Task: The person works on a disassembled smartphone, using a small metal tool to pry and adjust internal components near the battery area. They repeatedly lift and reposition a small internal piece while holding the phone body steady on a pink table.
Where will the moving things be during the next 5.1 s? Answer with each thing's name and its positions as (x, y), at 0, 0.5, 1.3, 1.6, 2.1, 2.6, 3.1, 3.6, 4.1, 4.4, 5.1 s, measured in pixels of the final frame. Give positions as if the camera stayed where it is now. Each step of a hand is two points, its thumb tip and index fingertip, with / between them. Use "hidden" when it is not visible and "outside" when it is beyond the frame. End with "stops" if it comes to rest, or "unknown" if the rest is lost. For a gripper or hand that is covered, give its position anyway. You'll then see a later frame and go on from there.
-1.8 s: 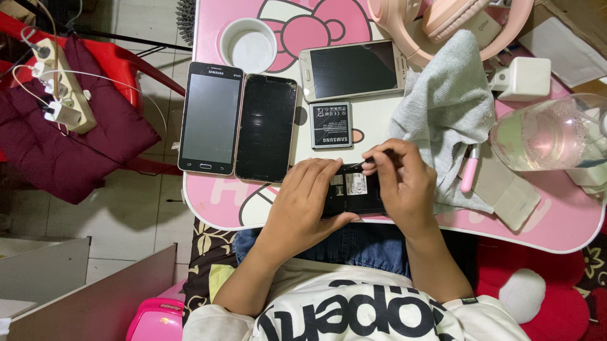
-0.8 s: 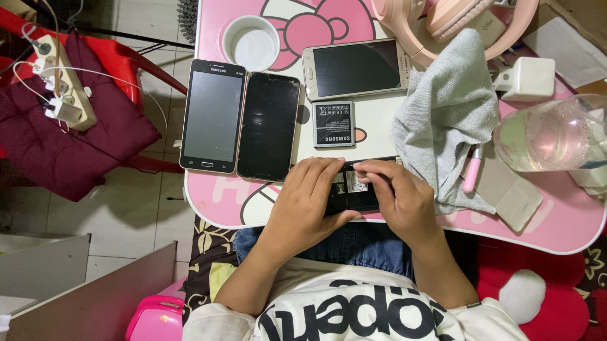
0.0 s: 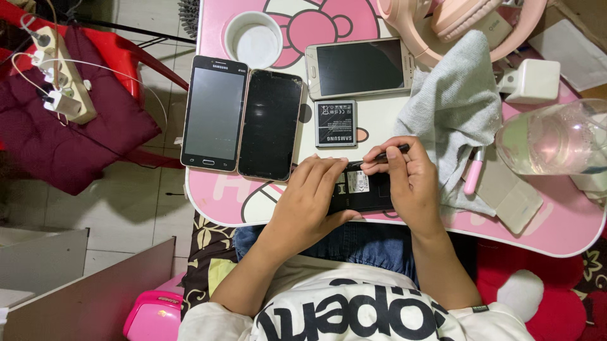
thin black metal tool: (383, 155) (376, 162) (360, 177) (356, 174) (363, 177) (380, 172) (374, 178) (354, 175) (379, 170) (353, 169) (380, 179)
right hand: (389, 149)/(381, 147) (380, 156)/(376, 153) (356, 193)/(359, 185) (353, 200)/(354, 188) (367, 191)/(364, 179) (385, 171)/(375, 166) (375, 178)/(369, 171) (350, 201)/(348, 187) (383, 173)/(368, 165) (352, 195)/(351, 183) (384, 175)/(374, 173)

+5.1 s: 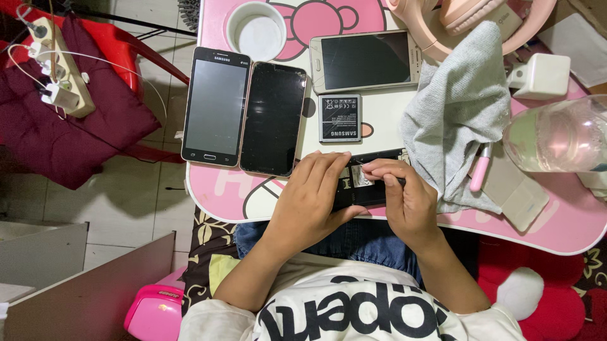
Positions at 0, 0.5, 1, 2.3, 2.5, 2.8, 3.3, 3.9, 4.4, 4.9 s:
thin black metal tool: (383, 176) (362, 174) (376, 181) (394, 175) (394, 176) (394, 178) (393, 181) (395, 182) (394, 183) (401, 176)
left hand: (362, 214)/(346, 155) (361, 214)/(347, 155) (362, 214)/(347, 154) (361, 204)/(358, 173) (355, 196)/(353, 163) (350, 192)/(348, 174) (359, 200)/(363, 171) (358, 180)/(356, 167) (355, 174)/(357, 167) (345, 175)/(348, 165)
right hand: (387, 172)/(377, 170) (364, 191)/(362, 179) (374, 184)/(365, 170) (401, 179)/(388, 175) (402, 181)/(389, 174) (401, 181)/(389, 175) (400, 182)/(388, 176) (401, 182)/(389, 176) (399, 182)/(386, 177) (401, 182)/(397, 168)

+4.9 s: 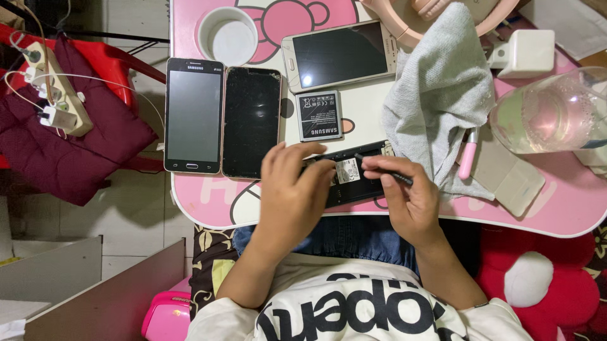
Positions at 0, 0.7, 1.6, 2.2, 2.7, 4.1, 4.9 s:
thin black metal tool: (385, 170) (368, 170) (367, 176) (368, 175) (363, 177) (365, 178) (376, 177)
left hand: (328, 173)/(329, 163) (337, 220)/(317, 150) stops
right hand: (386, 175)/(381, 162) (366, 169)/(363, 161) (363, 176)/(360, 169) (366, 175)/(362, 168) (360, 176)/(355, 171) (362, 176)/(359, 169) (372, 172)/(373, 168)

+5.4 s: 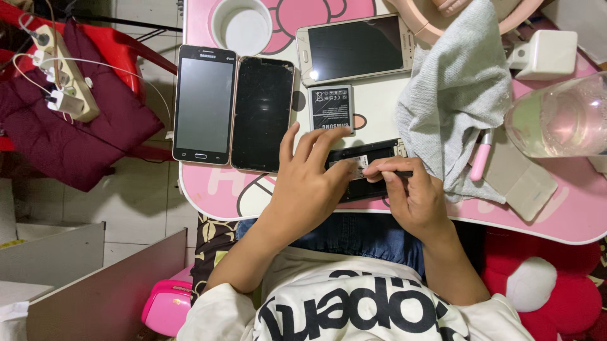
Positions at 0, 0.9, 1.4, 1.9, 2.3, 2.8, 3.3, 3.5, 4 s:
thin black metal tool: (388, 174) (400, 169) (397, 170) (396, 172) (395, 172) (396, 169) (376, 162) stops
left hand: (350, 178)/(351, 164) (337, 158)/(335, 149) (339, 145)/(338, 141) (342, 140)/(340, 139) (343, 138)/(341, 140) (336, 143)/(337, 146) (339, 151)/(338, 151) stops
right hand: (385, 170)/(385, 166) (399, 165)/(394, 159) (393, 166)/(390, 161) (392, 168)/(388, 162) (390, 169)/(388, 161) (391, 166)/(390, 160) (375, 162)/(372, 154) stops

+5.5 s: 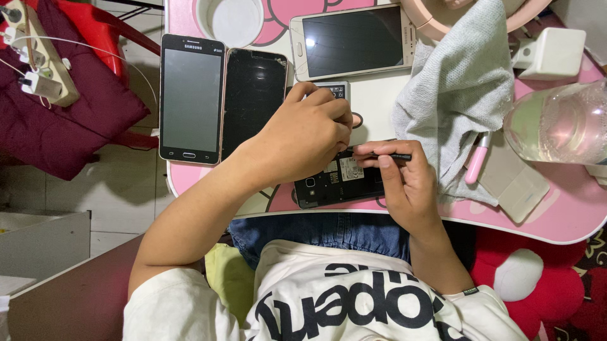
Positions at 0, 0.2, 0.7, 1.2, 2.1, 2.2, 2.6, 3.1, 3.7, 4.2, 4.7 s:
thin black metal tool: (381, 156) (380, 158) (373, 159) (372, 160) (371, 161) (371, 161) (369, 163) (370, 163) (369, 163) (367, 161) (356, 152)
left hand: (340, 144)/(340, 141) (339, 146)/(339, 143) (330, 155)/(334, 151) (329, 155)/(333, 151) (330, 155)/(333, 152) (330, 155)/(333, 152) (330, 154)/(332, 152) (330, 155)/(330, 151) (332, 156)/(332, 150) (329, 155)/(332, 150) (323, 159)/(317, 145)
right hand: (383, 155)/(379, 149) (381, 157)/(377, 150) (373, 159)/(370, 151) (373, 160)/(370, 154) (371, 161)/(369, 154) (371, 161)/(369, 154) (371, 163)/(368, 156) (371, 163)/(369, 157) (370, 163)/(368, 157) (367, 159)/(364, 152) (353, 151)/(353, 145)

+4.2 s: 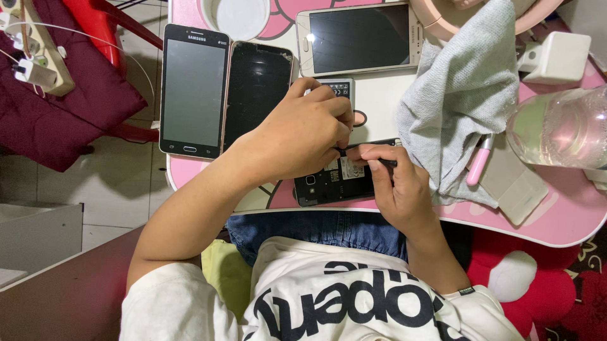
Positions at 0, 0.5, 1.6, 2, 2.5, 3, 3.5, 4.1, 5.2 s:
thin black metal tool: (372, 160) (361, 150) (372, 149) (365, 150) (364, 145) (374, 154) (402, 146) (403, 161) (380, 166)
black disassembled smartphone: (348, 172) (348, 172) (348, 172) (348, 172) (348, 172) (357, 170) (360, 174) stops
left hand: (334, 153)/(337, 147) (327, 157)/(322, 142) (326, 160)/(322, 141) (326, 158)/(323, 140) (328, 157)/(326, 134) (321, 209)/(320, 142) (349, 213)/(344, 150) (360, 211)/(346, 153) (359, 217)/(345, 156)
right hand: (373, 158)/(370, 151) (359, 150)/(359, 143) (367, 143)/(365, 144) (359, 145)/(362, 144) (356, 142)/(358, 141) (368, 157)/(360, 146) (397, 143)/(386, 132) (400, 160)/(404, 136) (375, 169)/(394, 140)

